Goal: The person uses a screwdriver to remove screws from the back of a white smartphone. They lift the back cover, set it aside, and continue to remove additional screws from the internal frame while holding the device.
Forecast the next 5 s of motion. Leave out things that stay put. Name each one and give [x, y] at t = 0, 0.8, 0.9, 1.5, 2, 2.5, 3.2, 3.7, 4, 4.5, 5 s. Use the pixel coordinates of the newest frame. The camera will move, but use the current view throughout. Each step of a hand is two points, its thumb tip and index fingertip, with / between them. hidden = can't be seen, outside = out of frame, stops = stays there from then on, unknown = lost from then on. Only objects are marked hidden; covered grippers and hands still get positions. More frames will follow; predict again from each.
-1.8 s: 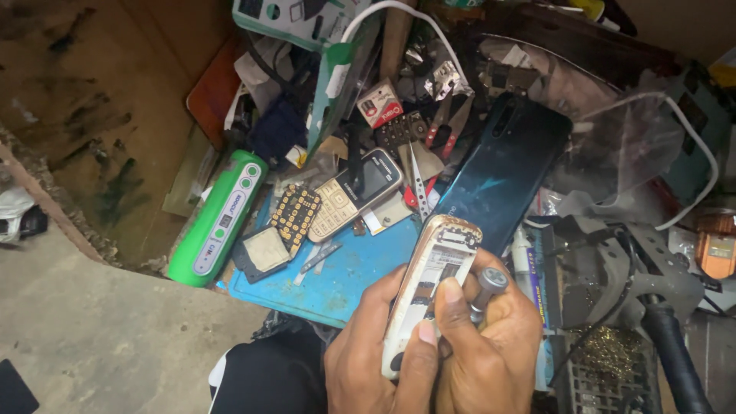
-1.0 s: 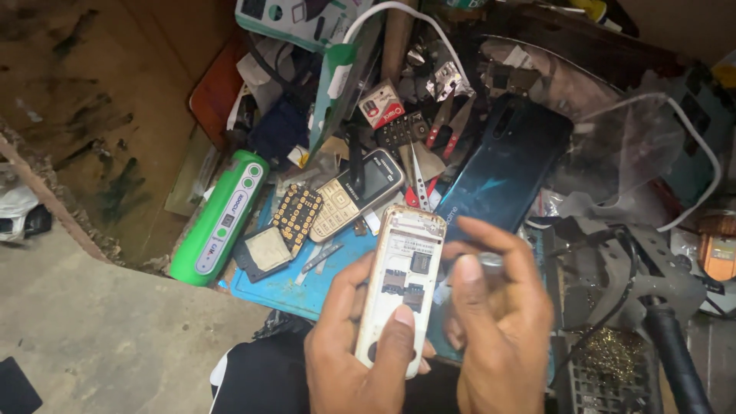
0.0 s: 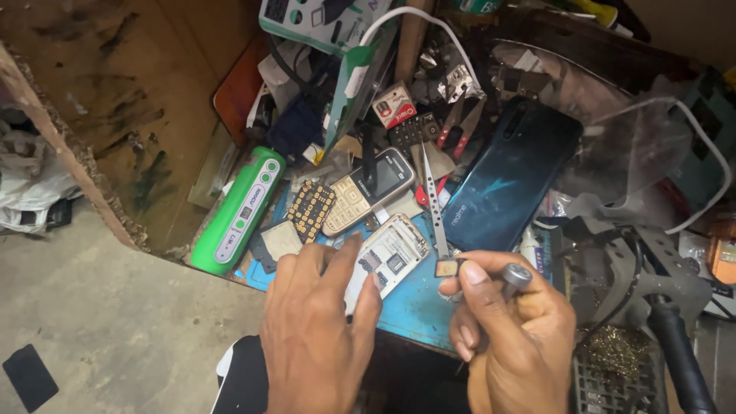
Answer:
silver precision screwdriver: [506, 290] [505, 330] [499, 342] [497, 343] [502, 311] [460, 290] [461, 311] [522, 314] [518, 308] [548, 311] [534, 313]
black SIM adapter frame: [447, 268] [416, 275] [414, 267] [391, 283] [372, 273] [376, 276] [383, 278] [421, 294] [437, 300] [430, 304] [430, 304]
small white and gold SIM card: [446, 268] [416, 280] [417, 283] [416, 281] [418, 281] [419, 277] [421, 307] [417, 307] stops
left hand: [373, 283]/[355, 237] [396, 279]/[391, 241] [397, 281]/[400, 249] [388, 295]/[386, 256] [362, 283]/[359, 251] [368, 285]/[365, 253] [389, 293]/[372, 270] [420, 311]/[406, 290] [357, 283]/[340, 248] [346, 279]/[341, 266] [315, 283]/[307, 268]
right hand: [475, 272]/[462, 266] [444, 290]/[450, 276] [432, 299]/[437, 285] [434, 302]/[444, 287] [454, 281]/[452, 271] [421, 285]/[435, 262] [427, 312]/[436, 289] [449, 302]/[444, 285] [455, 306]/[458, 292] [489, 278]/[476, 275] [667, 318]/[501, 284]

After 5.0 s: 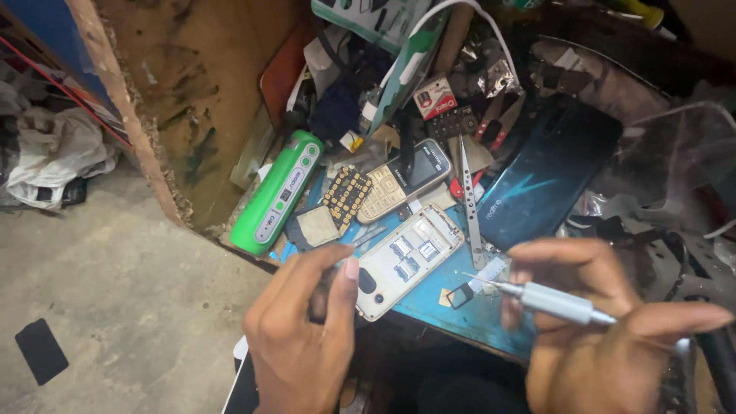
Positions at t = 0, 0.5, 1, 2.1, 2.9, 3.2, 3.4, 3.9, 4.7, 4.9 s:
white phone with open back: [404, 262] [402, 261] [402, 264] [397, 233] [371, 293] [323, 279] [352, 294] [393, 313] [410, 314] [413, 314]
silver precision screwdriver: [569, 307] [547, 304] [561, 303] [506, 316] [602, 280] [623, 287] [632, 284] [599, 282] [503, 285] [502, 288]
left hand: [349, 265]/[341, 250] [373, 295]/[345, 261] [335, 286]/[332, 241] [331, 201]/[384, 147] [318, 248]/[385, 205] [271, 235]/[331, 194] [310, 239]/[368, 233] [382, 265]/[410, 257] [404, 276]/[420, 244] [408, 279]/[418, 253]
right hand: [715, 316]/[532, 277] [593, 288]/[508, 276] [574, 255]/[520, 239] [461, 274]/[454, 269] [568, 254]/[577, 252] [587, 248]/[592, 253] [614, 255]/[605, 247] [569, 263]/[576, 253] [472, 281]/[496, 265] [469, 278]/[493, 265]

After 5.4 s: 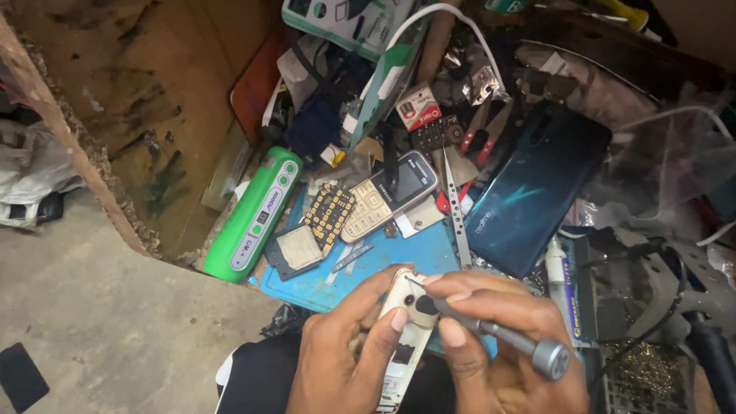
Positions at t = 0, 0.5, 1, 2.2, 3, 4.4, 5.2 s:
white phone with open back: [400, 343] [388, 339] [370, 288] [378, 284] [370, 276] [361, 264] [361, 263]
silver precision screwdriver: [483, 323] [542, 317] [557, 309] [539, 233] [581, 266] [484, 284] [465, 278]
left hand: [399, 310]/[401, 269] [393, 302]/[385, 269] [392, 275]/[395, 255] [450, 324]/[425, 252] [380, 310]/[420, 281] [405, 304]/[402, 285] [409, 300]/[403, 282]
right hand: [450, 311]/[468, 296] [515, 304]/[531, 299] [523, 298]/[549, 278] [519, 232]/[603, 174] [564, 264]/[672, 223] [469, 289]/[527, 240] [446, 293]/[493, 234]

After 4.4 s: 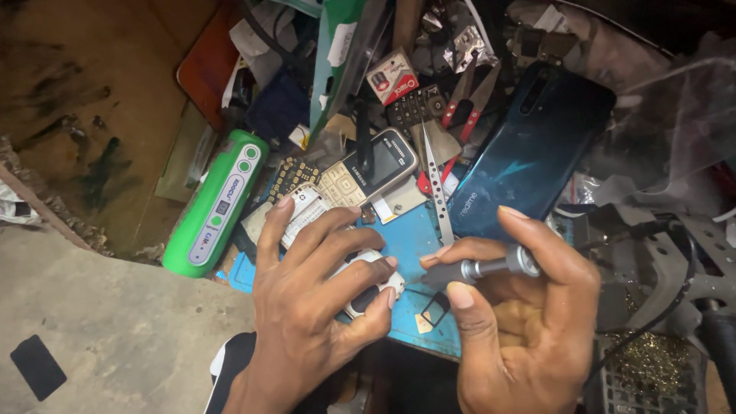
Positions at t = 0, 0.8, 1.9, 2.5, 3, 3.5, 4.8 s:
silver precision screwdriver: [469, 271] [446, 266] [434, 247] [420, 255] [434, 242] [445, 238] [448, 240]
right hand: [453, 278]/[518, 220] [426, 283]/[477, 215] [397, 252]/[422, 196] [411, 264]/[412, 200] [426, 251]/[440, 185] [441, 248]/[466, 185] [425, 258]/[449, 182]

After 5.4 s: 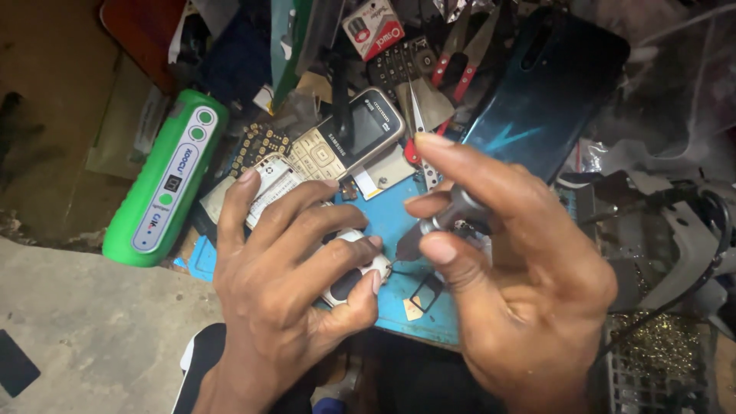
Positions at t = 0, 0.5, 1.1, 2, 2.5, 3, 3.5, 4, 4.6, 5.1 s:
silver precision screwdriver: [437, 222] [435, 227] [427, 238] [431, 230] [448, 222] [497, 227] [516, 228] [485, 248] [473, 248] [447, 243]
left hand: [375, 273]/[366, 255] [375, 275]/[366, 256] [375, 275]/[366, 253] [375, 273]/[366, 255] [376, 275]/[368, 256] [370, 263]/[373, 244] [366, 253]/[353, 254] [370, 272]/[367, 250] stops
right hand: [422, 248]/[450, 165] [427, 249]/[446, 164] [386, 272]/[415, 168] [423, 252]/[436, 159] [442, 239]/[474, 141] [495, 228]/[573, 127] [519, 225]/[599, 142] [480, 248]/[537, 163] [467, 254]/[516, 177] [395, 254]/[451, 167]

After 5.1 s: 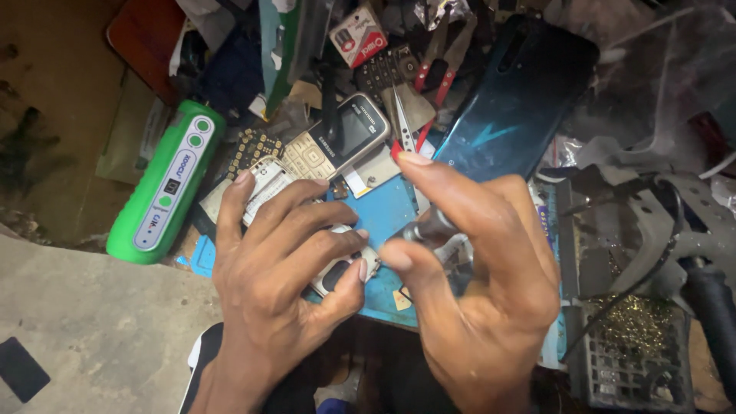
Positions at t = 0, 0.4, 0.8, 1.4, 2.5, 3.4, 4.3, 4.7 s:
silver precision screwdriver: [421, 230] [407, 228] [408, 221] [409, 221] [402, 227] [415, 220] [407, 221] [397, 225]
right hand: [374, 243]/[421, 160] [402, 239]/[404, 161] [402, 234]/[407, 150] [369, 244]/[399, 148] [380, 237]/[398, 148] [381, 242]/[402, 165] [356, 243]/[393, 156] [373, 235]/[378, 160]

